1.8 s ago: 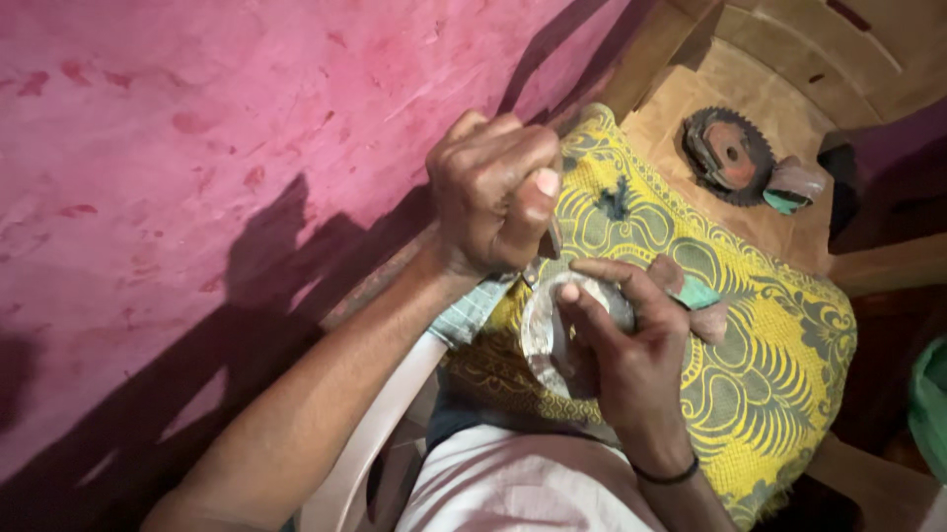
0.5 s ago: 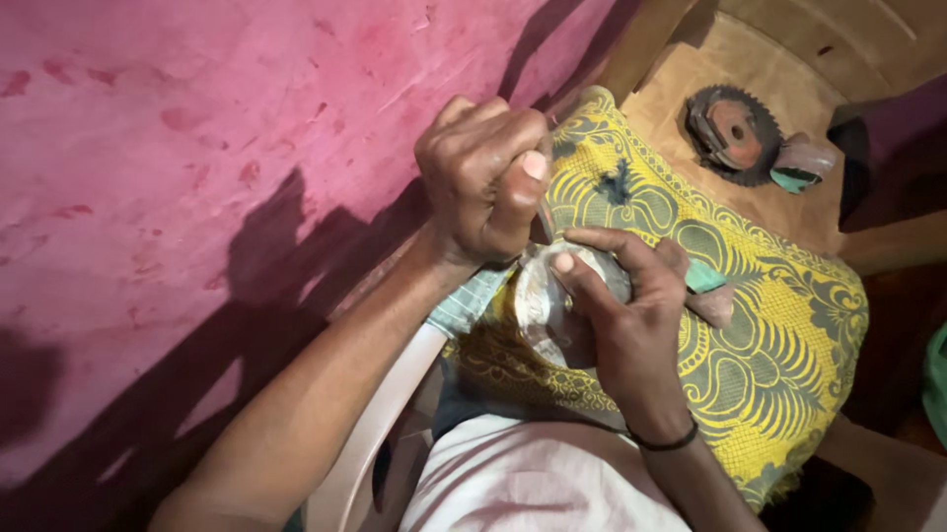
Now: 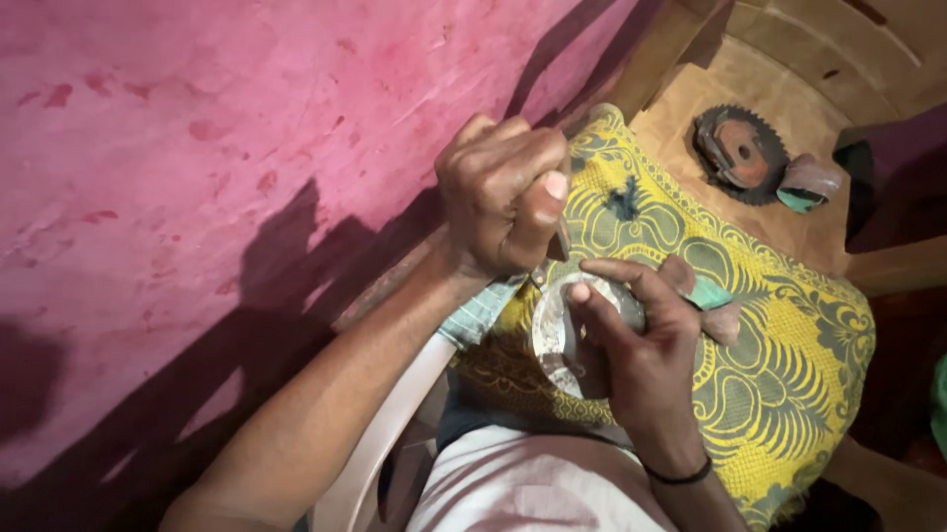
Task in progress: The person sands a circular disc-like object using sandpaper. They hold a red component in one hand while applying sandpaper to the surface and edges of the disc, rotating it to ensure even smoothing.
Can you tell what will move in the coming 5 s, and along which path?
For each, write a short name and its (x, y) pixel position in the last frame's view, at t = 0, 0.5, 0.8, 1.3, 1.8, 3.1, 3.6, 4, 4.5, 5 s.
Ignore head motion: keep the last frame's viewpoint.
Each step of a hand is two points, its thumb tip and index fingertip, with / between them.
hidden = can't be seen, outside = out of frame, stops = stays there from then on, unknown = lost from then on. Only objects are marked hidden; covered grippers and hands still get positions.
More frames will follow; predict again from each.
worn silver metal disc: (586, 334) (575, 315) (573, 316) (581, 325) (585, 330) (573, 318) (578, 337) (572, 315) (582, 329) (585, 333)
left hand: (554, 164)/(536, 179) (544, 178)/(534, 189) (548, 169)/(529, 187) (555, 179)/(535, 190) (565, 158)/(539, 172) (557, 186)/(535, 192) (547, 169)/(537, 194) (557, 174)/(536, 186) (538, 178)/(530, 192) (561, 167)/(538, 177)

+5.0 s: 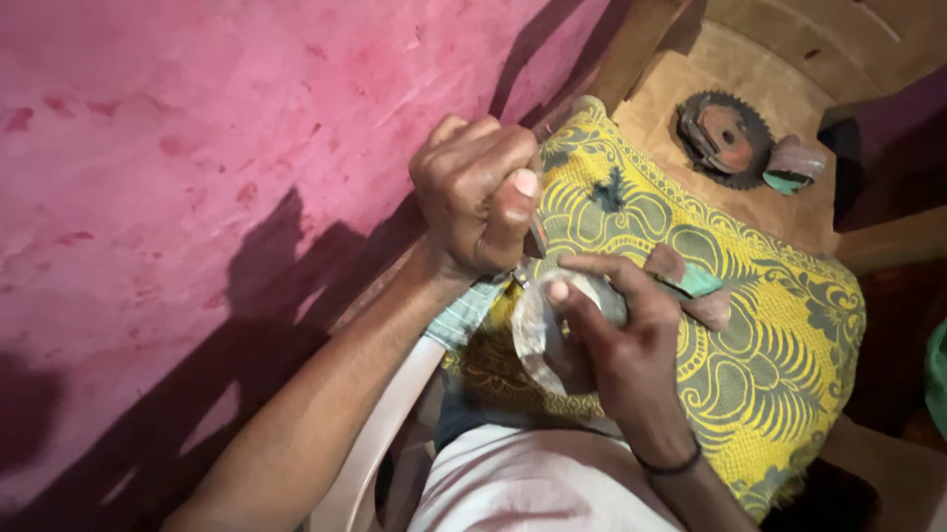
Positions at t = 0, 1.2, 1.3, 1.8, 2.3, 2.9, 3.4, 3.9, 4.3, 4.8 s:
worn silver metal disc: (568, 331) (566, 329) (565, 324) (564, 321) (547, 325) (565, 335) (556, 312) stops
left hand: (528, 170)/(510, 180) (523, 167)/(509, 180) (501, 184)/(506, 186) (518, 168)/(507, 179) (507, 174)/(502, 194) (526, 175)/(509, 182) (521, 176)/(509, 189) (509, 173)/(505, 187) (519, 176)/(505, 189) (507, 175)/(502, 193)
right hand: (551, 276)/(558, 257) (552, 278)/(559, 258) (550, 281)/(556, 262) (552, 274)/(559, 254) (543, 292)/(547, 278) (553, 294)/(559, 272) (547, 285)/(554, 265) stops

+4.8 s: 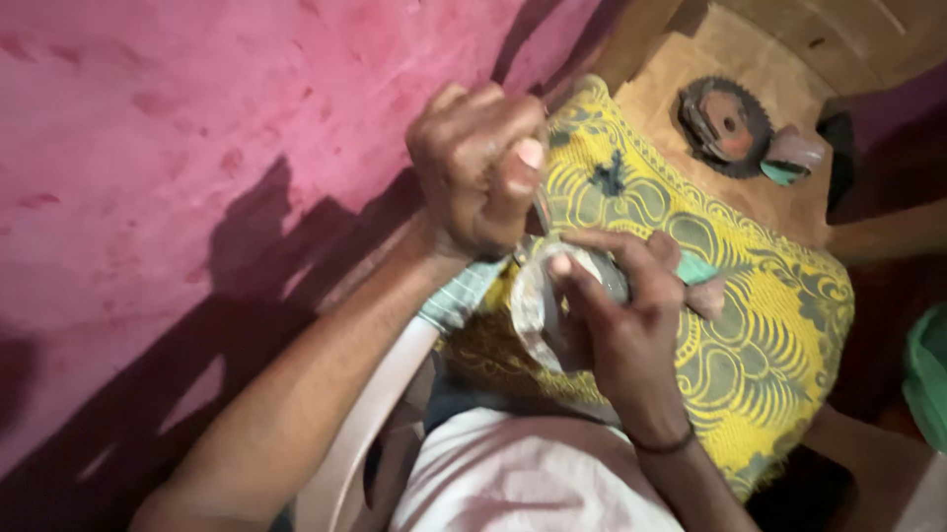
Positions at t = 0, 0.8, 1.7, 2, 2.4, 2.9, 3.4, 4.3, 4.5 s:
worn silver metal disc: (567, 306) (594, 316) (563, 304) (566, 308) (567, 318) (564, 295) (570, 321) (575, 319) (566, 301)
left hand: (527, 158)/(516, 177) (513, 162)/(514, 169) (540, 160)/(523, 174) (546, 161)/(524, 174) (533, 158)/(520, 176) (533, 159)/(516, 176) (525, 165)/(522, 175) (530, 154)/(520, 173) (537, 155)/(518, 170)

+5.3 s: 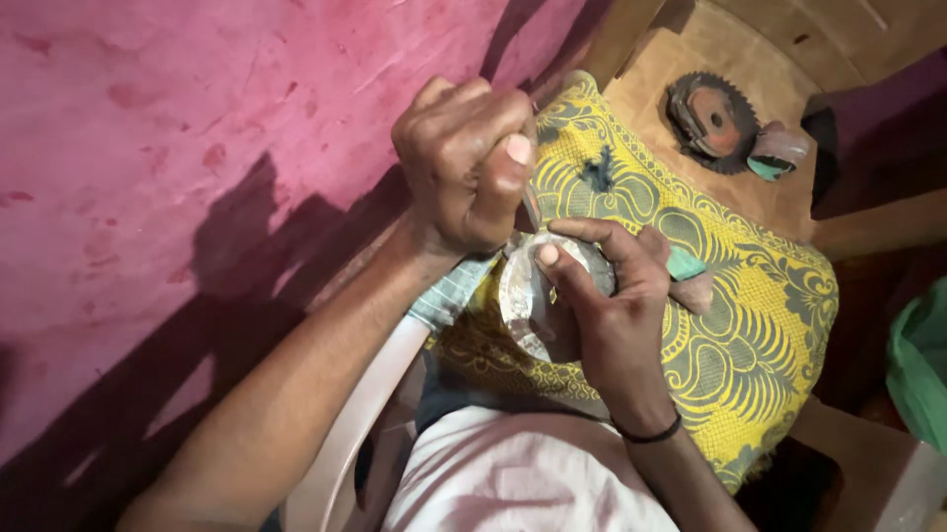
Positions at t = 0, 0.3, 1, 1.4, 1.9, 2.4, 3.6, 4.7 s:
worn silver metal disc: (555, 296) (560, 296) (559, 300) (565, 326) (559, 298) (564, 321) (565, 324) (553, 301)

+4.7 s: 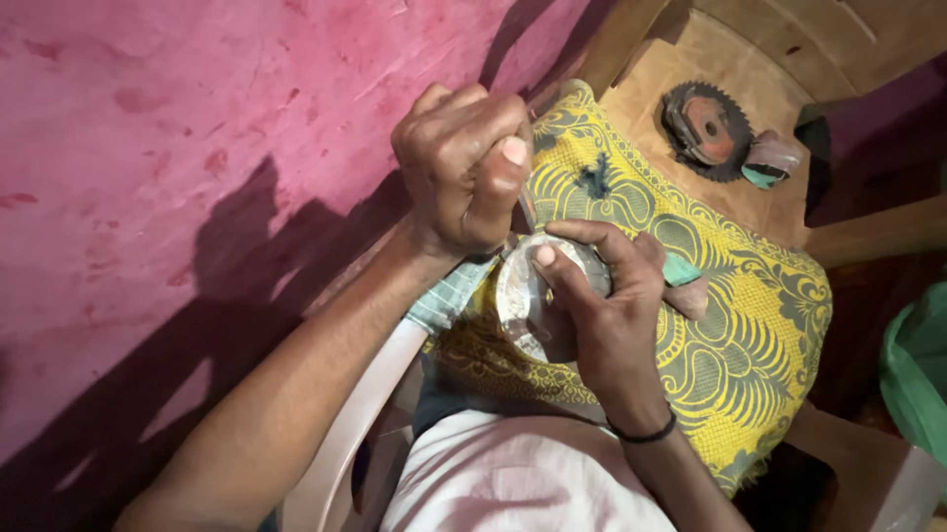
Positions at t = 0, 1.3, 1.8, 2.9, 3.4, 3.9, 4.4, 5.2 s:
worn silver metal disc: (552, 296) (554, 294) (562, 313) (555, 299) (557, 299) (562, 322) (587, 307) (649, 253)
left hand: (516, 152)/(504, 170) (526, 152)/(507, 161) (517, 157)/(511, 174) (523, 148)/(506, 165) (523, 153)/(504, 167) (529, 141)/(511, 161) (511, 153)/(503, 171) (545, 203)/(517, 174)
right hand: (549, 266)/(559, 250) (550, 262)/(560, 244) (549, 269)/(559, 251) (549, 258)/(560, 242) (549, 265)/(556, 248) (547, 263)/(551, 245) (586, 274)/(590, 256) (657, 235)/(679, 200)

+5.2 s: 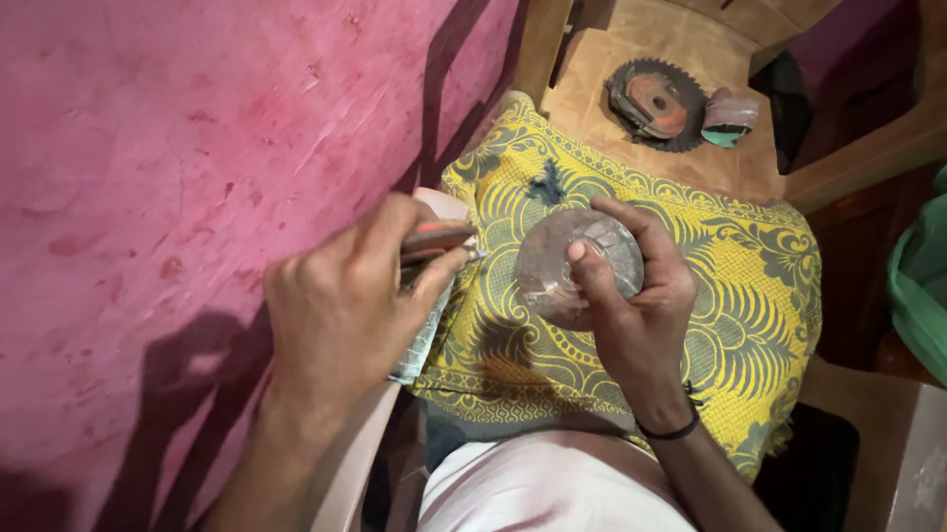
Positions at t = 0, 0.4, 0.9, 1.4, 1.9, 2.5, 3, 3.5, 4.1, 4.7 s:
worn silver metal disc: (579, 267) (559, 256) (549, 250) (553, 265) (555, 278) (548, 277) (521, 276) (517, 284) (510, 269) (514, 286)
stack of red-brown sandpaper discs: (431, 241) (445, 242) (460, 226) (450, 222) (471, 240) (442, 228) (442, 220) (444, 225) stops
left hand: (458, 250)/(420, 232) (463, 259)/(438, 221) (454, 257)/(457, 176) (468, 245)/(464, 178) (503, 215)/(505, 203) (458, 194)/(470, 194) (483, 226)/(462, 199) (493, 237)/(468, 213) (497, 235)/(473, 220) (496, 235)/(471, 222)
right hand: (579, 250)/(595, 210) (554, 237)/(578, 190) (546, 222)/(553, 193) (555, 241)/(559, 211) (560, 249)/(556, 222) (551, 252)/(549, 224) (516, 249)/(510, 224) (518, 256)/(509, 243) (520, 245)/(506, 249) (518, 255)/(501, 241)

